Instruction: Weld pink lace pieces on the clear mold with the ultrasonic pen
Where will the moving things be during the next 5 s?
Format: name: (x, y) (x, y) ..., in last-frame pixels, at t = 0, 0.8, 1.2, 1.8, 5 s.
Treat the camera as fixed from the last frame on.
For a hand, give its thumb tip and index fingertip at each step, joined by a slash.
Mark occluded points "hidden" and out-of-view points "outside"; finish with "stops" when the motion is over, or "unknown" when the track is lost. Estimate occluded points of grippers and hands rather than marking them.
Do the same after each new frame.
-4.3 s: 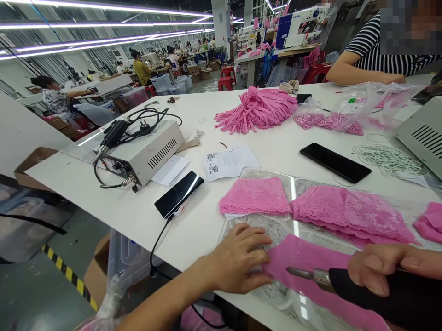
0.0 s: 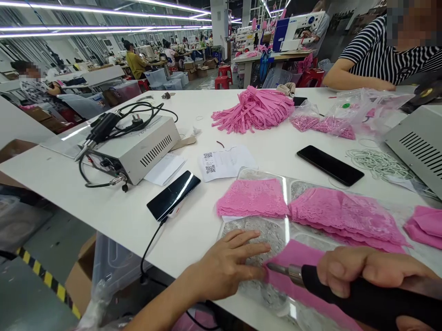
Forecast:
black ultrasonic welding pen: (366, 300) (383, 297) outside outside outside
left hand: (242, 265)/(263, 276) (244, 261)/(264, 272) (291, 277)/(297, 268) (295, 274)/(298, 266) (291, 291)/(296, 279)
right hand: (412, 316)/(378, 284) (387, 295)/(370, 278) outside/(437, 241) (434, 249)/(416, 236) outside

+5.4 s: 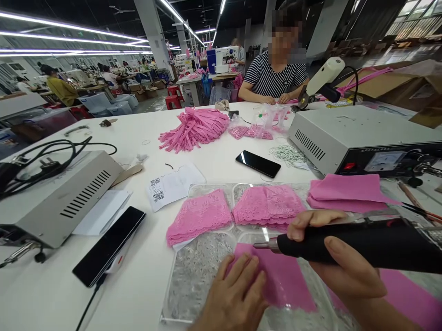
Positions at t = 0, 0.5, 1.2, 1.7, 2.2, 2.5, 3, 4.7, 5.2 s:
black ultrasonic welding pen: (349, 246) (343, 243) (340, 241) (370, 239) (370, 242) (384, 239) (410, 241) outside hidden
left hand: (268, 297)/(266, 275) (268, 297)/(265, 275) (270, 298)/(265, 275) (267, 297)/(264, 274) (267, 296)/(264, 274) (267, 298)/(264, 276) (266, 276)/(269, 260) outside/(304, 304) outside/(306, 306)
right hand: (328, 236)/(317, 228) (322, 235)/(314, 227) (322, 235)/(314, 227) (351, 230)/(344, 223) (345, 230)/(337, 227) (364, 228)/(352, 221) (392, 229)/(378, 222) outside/(426, 255) unknown

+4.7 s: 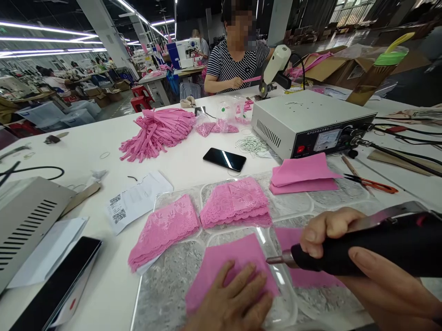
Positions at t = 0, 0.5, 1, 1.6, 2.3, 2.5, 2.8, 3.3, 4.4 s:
black ultrasonic welding pen: (359, 255) hidden hidden (313, 236) (412, 214) (408, 210) (399, 211) (374, 211) (376, 222)
left hand: outside/(269, 296) outside/(271, 297) outside/(258, 282) (263, 329)/(255, 279) (291, 290)/(288, 267) (306, 285)/(299, 264) (311, 292)/(303, 267) (314, 299)/(305, 268) (312, 298)/(312, 285)

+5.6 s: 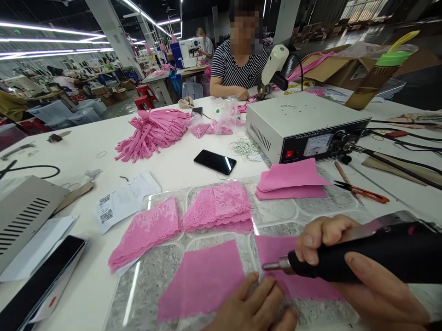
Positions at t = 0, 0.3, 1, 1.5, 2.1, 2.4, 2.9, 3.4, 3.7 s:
black ultrasonic welding pen: (359, 257) (435, 246) (419, 245) (404, 241) outside outside outside outside outside
left hand: (288, 316)/(291, 311) (288, 321)/(283, 290) (290, 293)/(285, 262) (292, 296)/(286, 264) (289, 291)/(285, 264) (289, 291)/(285, 263) (287, 289)/(285, 263) (295, 291)/(286, 263) (285, 288)/(280, 262)
right hand: (355, 249)/(339, 245) outside/(418, 228) (414, 236)/(391, 225) (393, 229)/(372, 223) outside/(420, 225) (437, 232)/(413, 227) outside outside outside

